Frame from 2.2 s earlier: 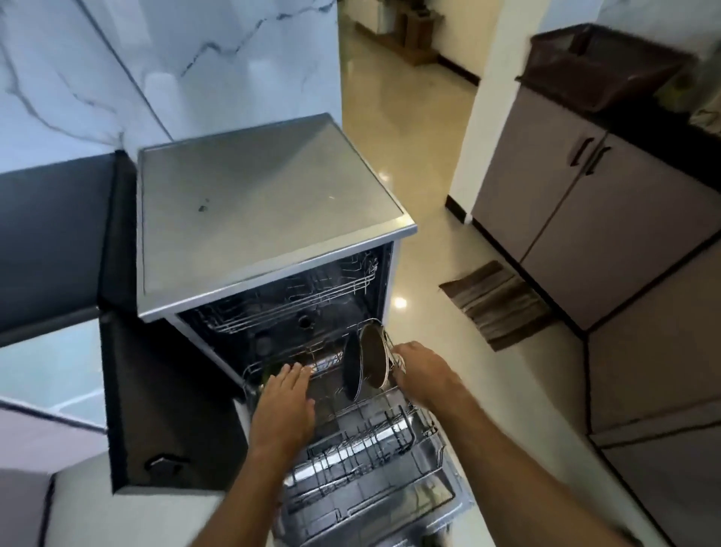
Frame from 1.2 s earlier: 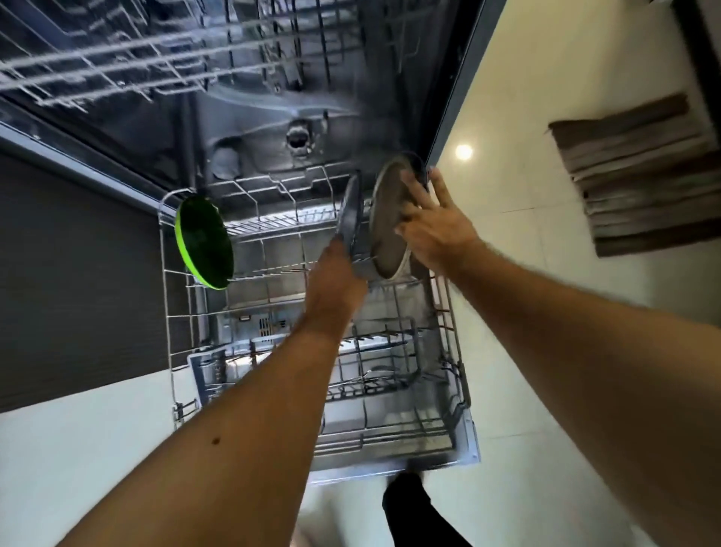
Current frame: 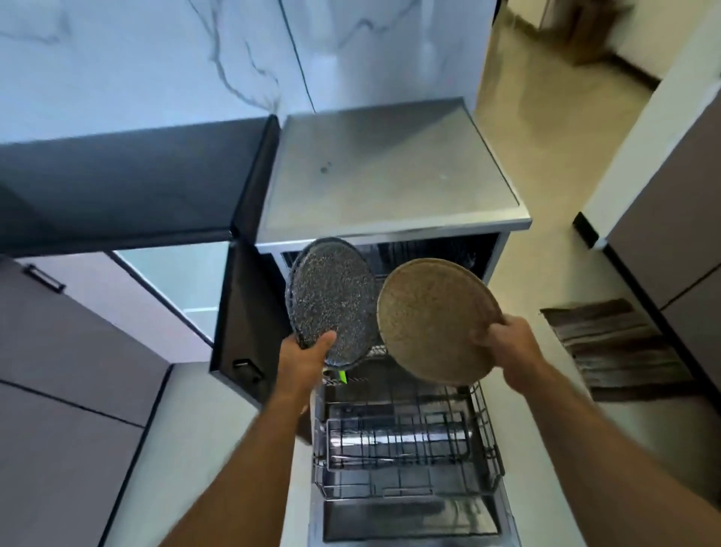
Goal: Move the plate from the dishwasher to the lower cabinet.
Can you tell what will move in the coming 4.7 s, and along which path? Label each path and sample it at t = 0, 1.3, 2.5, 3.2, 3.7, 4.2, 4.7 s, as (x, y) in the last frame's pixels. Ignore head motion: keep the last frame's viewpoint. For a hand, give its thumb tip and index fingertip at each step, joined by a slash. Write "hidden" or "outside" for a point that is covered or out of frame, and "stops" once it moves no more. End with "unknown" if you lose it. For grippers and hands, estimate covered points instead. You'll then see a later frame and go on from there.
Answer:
dark gray speckled plate: (332, 302) outside outside (123, 293) (182, 271) (191, 273) (195, 269)
tan speckled plate: (439, 321) (78, 438) (85, 319) (193, 296) (237, 269) stops
left hand: (334, 335)/(325, 331) outside (27, 365)/(40, 353) (145, 330)/(160, 322) (208, 297)/(210, 288) (210, 290)/(205, 283) (213, 282)/(200, 278)
right hand: (474, 339)/(472, 325) (131, 457)/(161, 430) (90, 348)/(136, 334) (202, 314)/(226, 308) (239, 285)/(263, 280) (244, 282)/(262, 280) (245, 283)/(268, 284)

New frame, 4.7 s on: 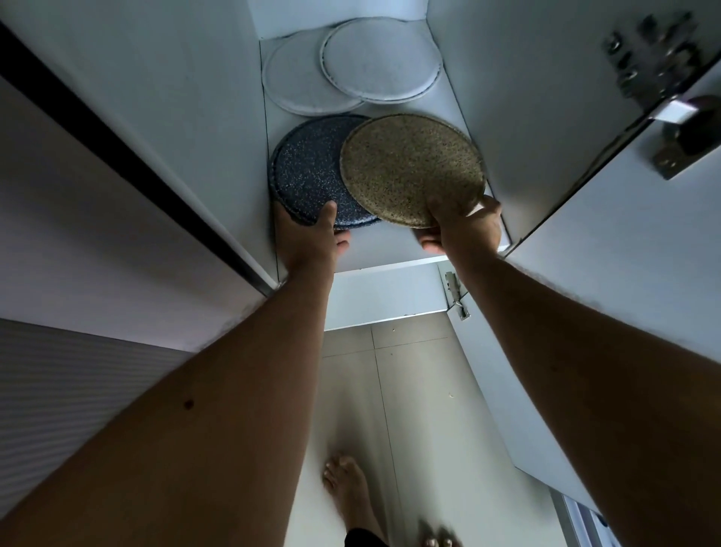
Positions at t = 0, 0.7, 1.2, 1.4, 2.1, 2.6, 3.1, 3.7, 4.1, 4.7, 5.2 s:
left hand: (336, 207)/(288, 198) (354, 214)/(309, 187) (361, 228)/(324, 184) (358, 228)/(335, 184) (366, 241)/(326, 177) unknown
right hand: (429, 200)/(469, 199) (384, 244)/(403, 201) (385, 242)/(374, 208) (385, 242)/(376, 204) (381, 247)/(391, 184) unknown

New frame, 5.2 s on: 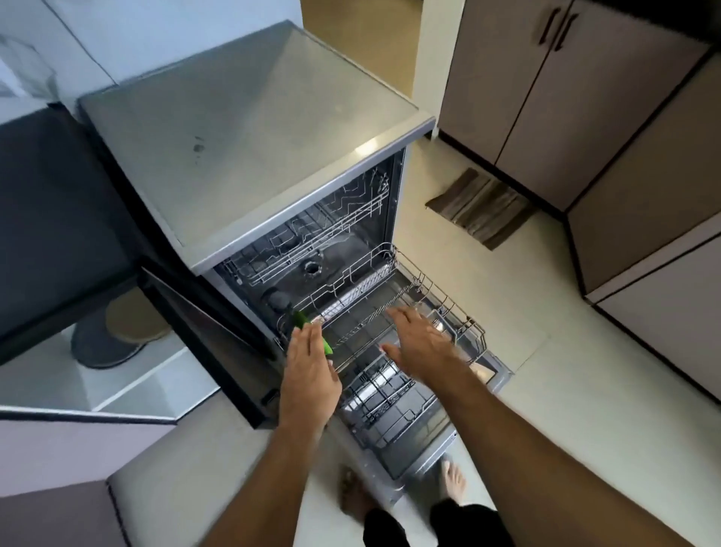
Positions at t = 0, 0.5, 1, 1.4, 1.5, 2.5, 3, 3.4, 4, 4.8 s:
green plastic plate: (314, 335) (314, 335) (309, 329) (309, 325) (315, 329) (351, 439) outside outside outside outside
left hand: (327, 358)/(310, 318) (337, 370)/(322, 347) (322, 371)/(307, 349) (320, 376)/(301, 362) (317, 374)/(298, 359) (317, 479)/(264, 446) outside outside outside outside
right hand: (381, 346)/(388, 307) (361, 363)/(361, 355) (315, 353)/(320, 340) (313, 337)/(320, 339) (317, 339)/(323, 339) (386, 439)/(363, 423) outside/(241, 513) outside outside outside

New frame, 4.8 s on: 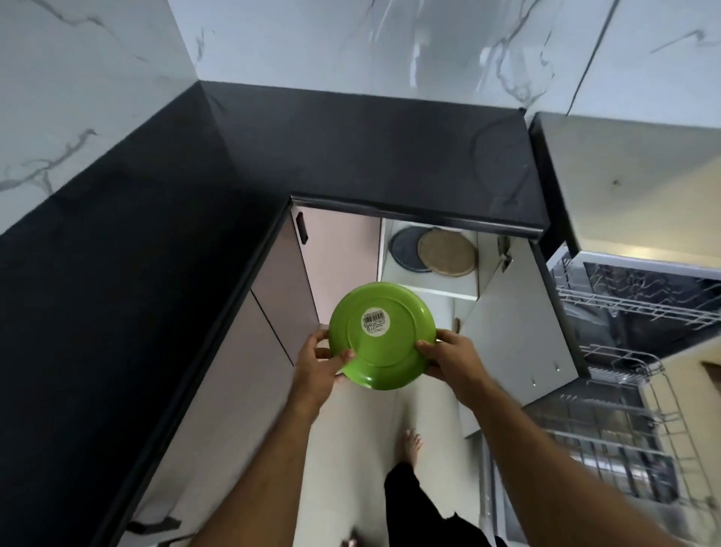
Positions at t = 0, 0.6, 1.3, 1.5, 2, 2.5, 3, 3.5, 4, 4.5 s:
green plastic plate: (382, 335) (410, 300) (413, 313) (412, 305) (413, 293) (414, 284) (415, 279) (415, 273) (416, 272) hidden
left hand: (352, 353)/(336, 335) (391, 319)/(378, 309) (399, 318)/(392, 314) (403, 307)/(396, 304) (412, 306)/(399, 293) (413, 294)/(396, 280) (410, 299)/(397, 284) (412, 298)/(403, 280) (411, 299)/(403, 282) (411, 300)/(412, 292)
right hand: (417, 348)/(419, 338) (432, 315)/(436, 308) (422, 320)/(427, 319) (419, 310)/(424, 312) (421, 294)/(428, 298) (424, 289)/(429, 290) (411, 295)/(413, 288) (413, 297)/(416, 287) (415, 297)/(417, 285) (426, 314)/(425, 302)

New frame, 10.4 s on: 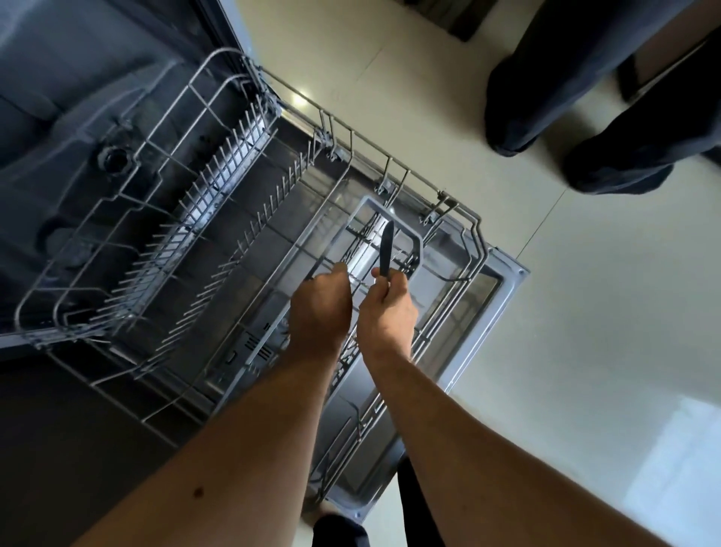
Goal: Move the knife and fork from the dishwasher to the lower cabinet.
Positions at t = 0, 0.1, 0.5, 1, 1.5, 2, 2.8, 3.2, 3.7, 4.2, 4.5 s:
steel table knife: hidden hidden (296, 275) hidden hidden hidden hidden hidden outside outside outside
steel table knife: (385, 266) (385, 265) (397, 262) hidden hidden hidden hidden hidden hidden outside outside
left hand: (342, 283)/(339, 282) (339, 279)/(340, 284) (316, 320)/(320, 316) unknown
right hand: (385, 279)/(377, 272) (386, 277)/(377, 271) (403, 283)/(380, 272) unknown

